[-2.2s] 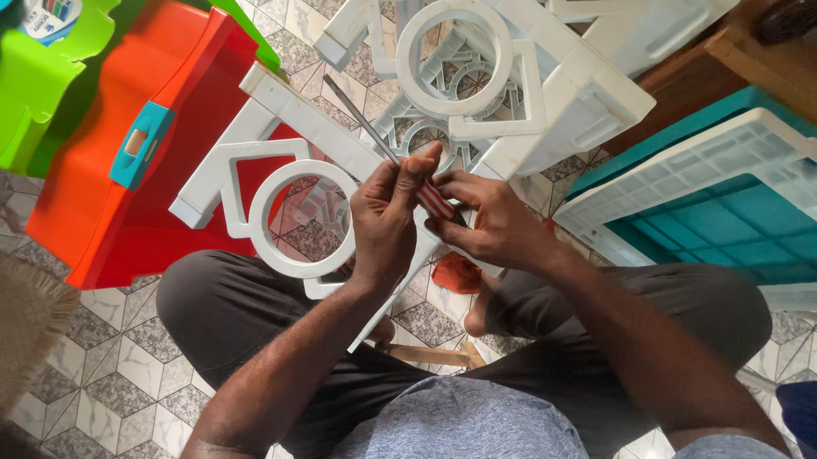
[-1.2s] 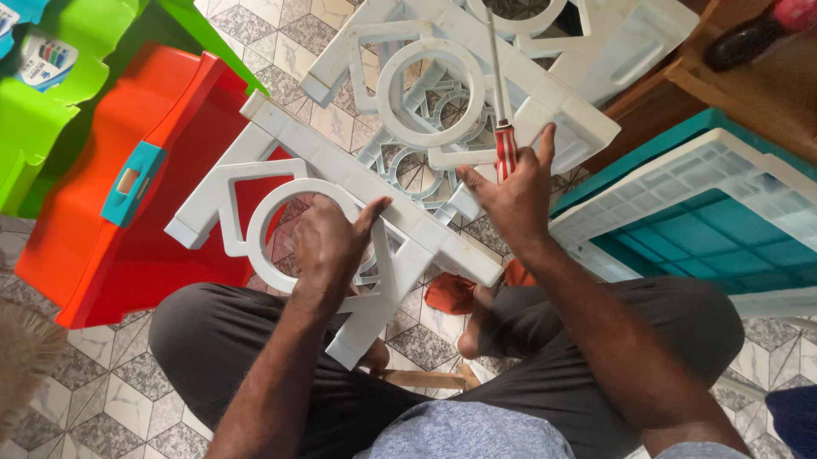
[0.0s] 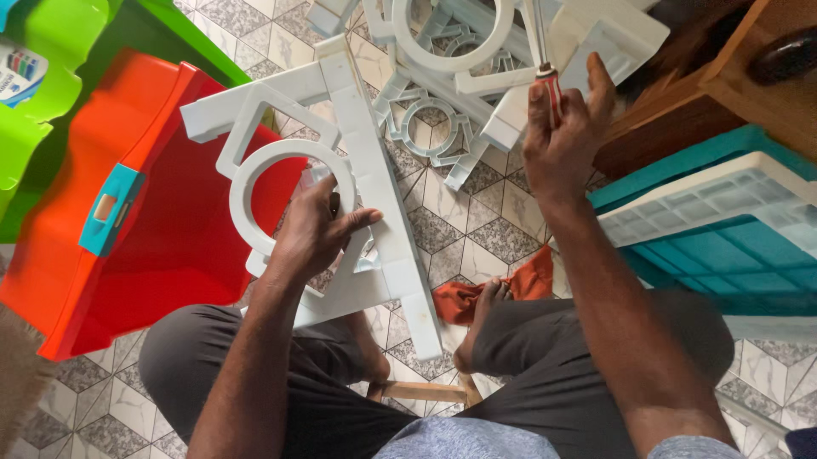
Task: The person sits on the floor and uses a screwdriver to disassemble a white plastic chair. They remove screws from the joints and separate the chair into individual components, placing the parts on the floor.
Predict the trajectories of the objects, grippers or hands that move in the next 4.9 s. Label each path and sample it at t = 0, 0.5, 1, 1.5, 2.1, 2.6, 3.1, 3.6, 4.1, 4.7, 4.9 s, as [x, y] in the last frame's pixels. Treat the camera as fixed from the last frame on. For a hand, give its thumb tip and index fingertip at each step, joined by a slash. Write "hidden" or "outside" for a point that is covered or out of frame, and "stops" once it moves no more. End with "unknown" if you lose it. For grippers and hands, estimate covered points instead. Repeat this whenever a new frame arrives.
red-handled screwdriver: [545, 66] [493, 198] [459, 237] [441, 251] [429, 257] [427, 258] stops
white plastic frame with side panel: [334, 198] [335, 191] [336, 198] [336, 195] [316, 201] [312, 199] [313, 202] [313, 202] [296, 214] [278, 220] [276, 218]
white plastic side panel with ring: [351, 236] [359, 240] [384, 202] [384, 197] [382, 198] [383, 196] [384, 196] [384, 196] [382, 198] [376, 197] [374, 196]
left hand: [379, 216]/[352, 198] [374, 209]/[345, 177] [393, 214]/[313, 162] [396, 223]/[320, 160] [365, 225]/[312, 182] [365, 227]/[312, 181] [347, 320]/[333, 322] [362, 299]/[367, 294] [392, 267]/[395, 255] [396, 263]/[399, 242] [395, 266]/[397, 242]
right hand: [527, 89]/[546, 110] [505, 215]/[489, 185] [479, 251]/[469, 238] [457, 260]/[444, 252] [437, 265]/[428, 258] stops

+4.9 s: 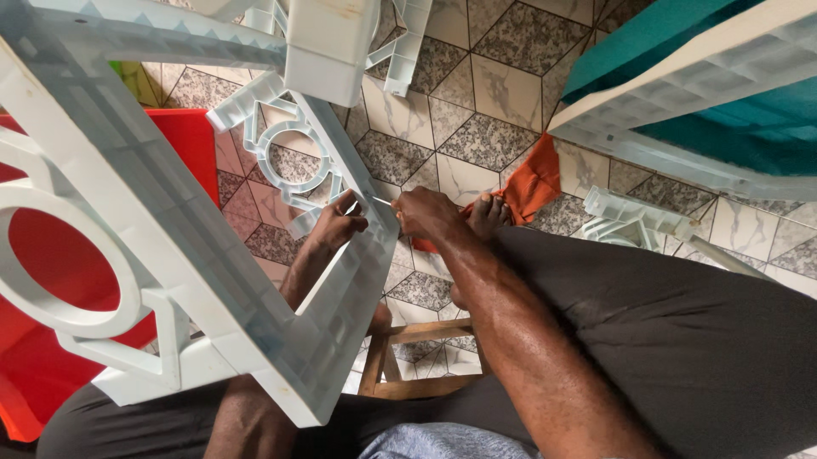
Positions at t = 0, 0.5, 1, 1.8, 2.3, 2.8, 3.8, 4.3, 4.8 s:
white plastic frame with side panel: [166, 229] [162, 228] [164, 230] [171, 236] [166, 237] [168, 239] [162, 246] stops
right hand: [402, 219]/[396, 212] [393, 224]/[397, 217] [390, 219]/[386, 213] [390, 219]/[385, 210] [402, 204]/[397, 198] [394, 206]/[389, 203] [398, 204]/[391, 199] stops

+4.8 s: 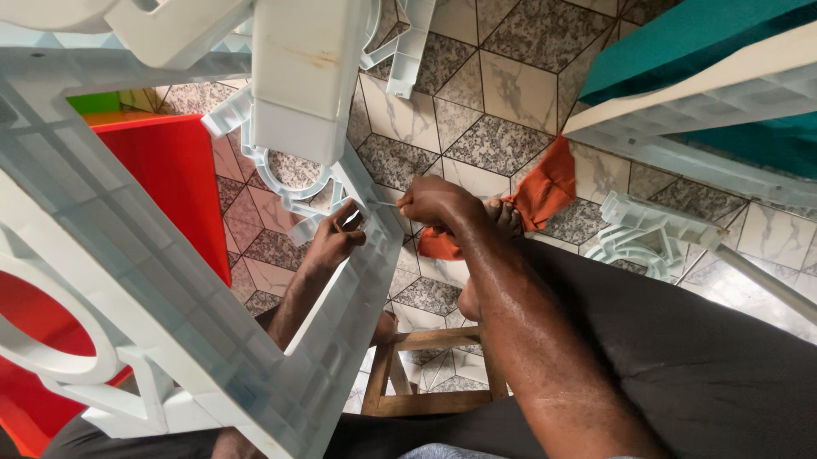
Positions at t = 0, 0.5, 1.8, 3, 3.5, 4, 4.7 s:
red-handled screwdriver: [396, 205] [395, 211] [392, 210] [389, 208] [388, 186] [388, 182] [395, 176]
white plastic frame with side panel: [153, 268] [150, 274] [158, 269] [200, 249] [276, 254] [266, 251] [207, 291]
white plastic side panel with ring: [291, 166] [291, 172] [291, 165] [292, 170] [335, 180] [326, 198] [274, 265]
left hand: [361, 235]/[355, 198] [359, 238]/[355, 201] [365, 236]/[358, 200] [372, 244]/[362, 213] [375, 286]/[375, 255] [333, 316]/[342, 280] outside
right hand: [406, 212]/[399, 206] [408, 216]/[402, 212] [404, 223]/[406, 220] [399, 211]/[406, 219] [399, 196]/[397, 193] [400, 191]/[396, 188] [406, 189]/[403, 179]

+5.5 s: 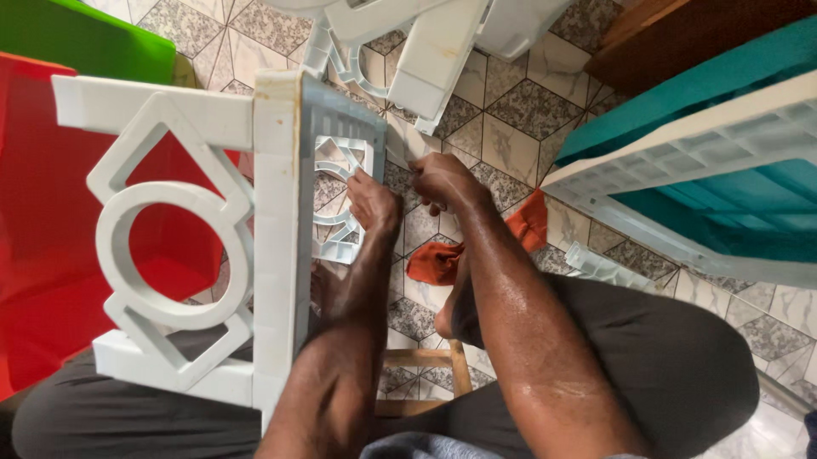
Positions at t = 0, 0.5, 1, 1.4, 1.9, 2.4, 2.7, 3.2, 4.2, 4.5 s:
red-handled screwdriver: [410, 170] [399, 168] [394, 171] [396, 172] [395, 167] [393, 166] [394, 166] [383, 167] [396, 160] [389, 161]
white plastic frame with side panel: [262, 249] [250, 267] [247, 279] [254, 281] [258, 278] [253, 283] [248, 278] [260, 275] [231, 269] [243, 279]
white plastic side panel with ring: [334, 198] [328, 198] [323, 205] [325, 209] [325, 209] [325, 211] [323, 210] [326, 210] [320, 196] [319, 204]
left hand: [385, 196]/[361, 174] [358, 170]/[367, 181] [365, 183]/[358, 162] [370, 190]/[358, 165] [365, 190]/[360, 167] [374, 192]/[359, 170] [363, 173]/[360, 175] [368, 172]/[363, 169] [369, 177]/[368, 166] [366, 181]/[361, 165]
right hand: [419, 184]/[411, 165] [403, 177]/[397, 167] [398, 178]/[396, 170] [398, 178]/[398, 170] [399, 178]/[397, 173] [398, 170]/[398, 169] [404, 163]/[403, 179] [392, 192]/[396, 185] [410, 172]/[396, 163] [393, 156]/[405, 171]

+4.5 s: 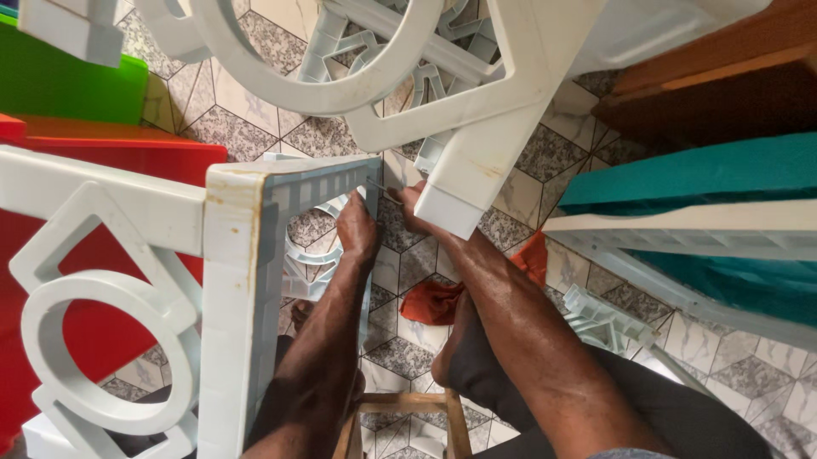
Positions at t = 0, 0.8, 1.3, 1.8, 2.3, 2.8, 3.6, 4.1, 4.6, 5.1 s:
red-handled screwdriver: [389, 193] [389, 192] [395, 199] [403, 196] [406, 200] [410, 200] [419, 232] [433, 261] [442, 302] [457, 323]
white plastic frame with side panel: [230, 319] [246, 322] [242, 321] [265, 321] [258, 315] [245, 290] [233, 378] [264, 349] [261, 341] [291, 297]
white plastic side panel with ring: [314, 238] [308, 245] [309, 256] [316, 264] [309, 256] [191, 369] stops
left hand: [364, 211]/[359, 193] [381, 206]/[363, 200] [374, 214]/[363, 196] [375, 216]/[372, 205] [378, 218]/[373, 207] [393, 223]/[361, 193] [259, 368]/[176, 340] [302, 342]/[265, 319] [303, 327]/[261, 303] [326, 271]/[335, 245]
right hand: [394, 189]/[406, 203] [391, 206]/[391, 207] [405, 203]/[397, 207] [406, 195]/[410, 208] [419, 218]/[401, 197] [424, 222]/[410, 200] [427, 252]/[419, 230] [426, 272]/[433, 269] [430, 300]/[448, 299] [412, 352]/[444, 309]

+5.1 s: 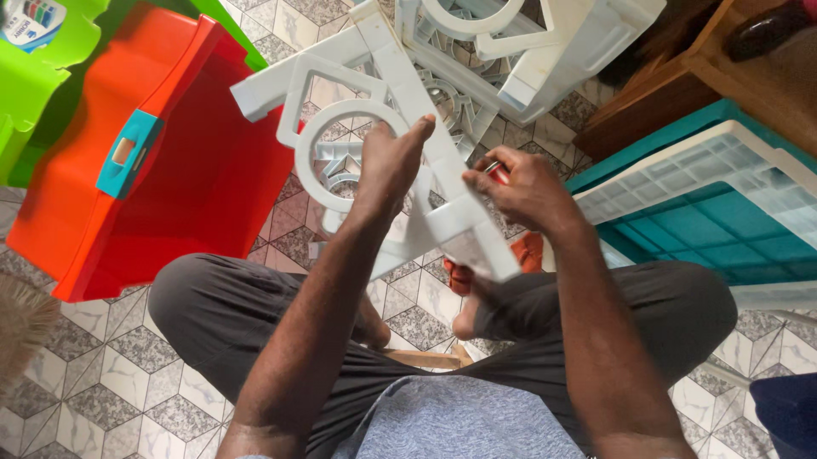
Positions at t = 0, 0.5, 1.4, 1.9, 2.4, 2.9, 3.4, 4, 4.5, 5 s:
red-handled screwdriver: [492, 168] [538, 124] [525, 131] [531, 125] [536, 133] [536, 129] [523, 128] [521, 121] [515, 122] [512, 120]
white plastic frame with side panel: [396, 147] [436, 126] [456, 114] [456, 107] [460, 117] [464, 114] [455, 112] [450, 111] stops
white plastic side panel with ring: [341, 181] [341, 181] [341, 181] [353, 175] [354, 181] [357, 181] [363, 189] [364, 190] [349, 200] [315, 211]
left hand: [428, 119]/[421, 129] [448, 95]/[450, 112] [366, 202]/[377, 211] [391, 239]/[377, 235] [392, 245]/[375, 237] [392, 247]/[374, 235] [409, 254]/[386, 244] [383, 247]/[371, 245] [339, 221]/[327, 211] [284, 253]/[270, 235]
right hand: [466, 176]/[481, 173] [498, 164]/[530, 132] [509, 156]/[531, 114] [511, 150]/[528, 115] [514, 159]/[530, 138] [516, 156]/[532, 124] [507, 154]/[524, 116] [504, 147]/[520, 125] [501, 149]/[520, 113] [501, 146]/[519, 121]

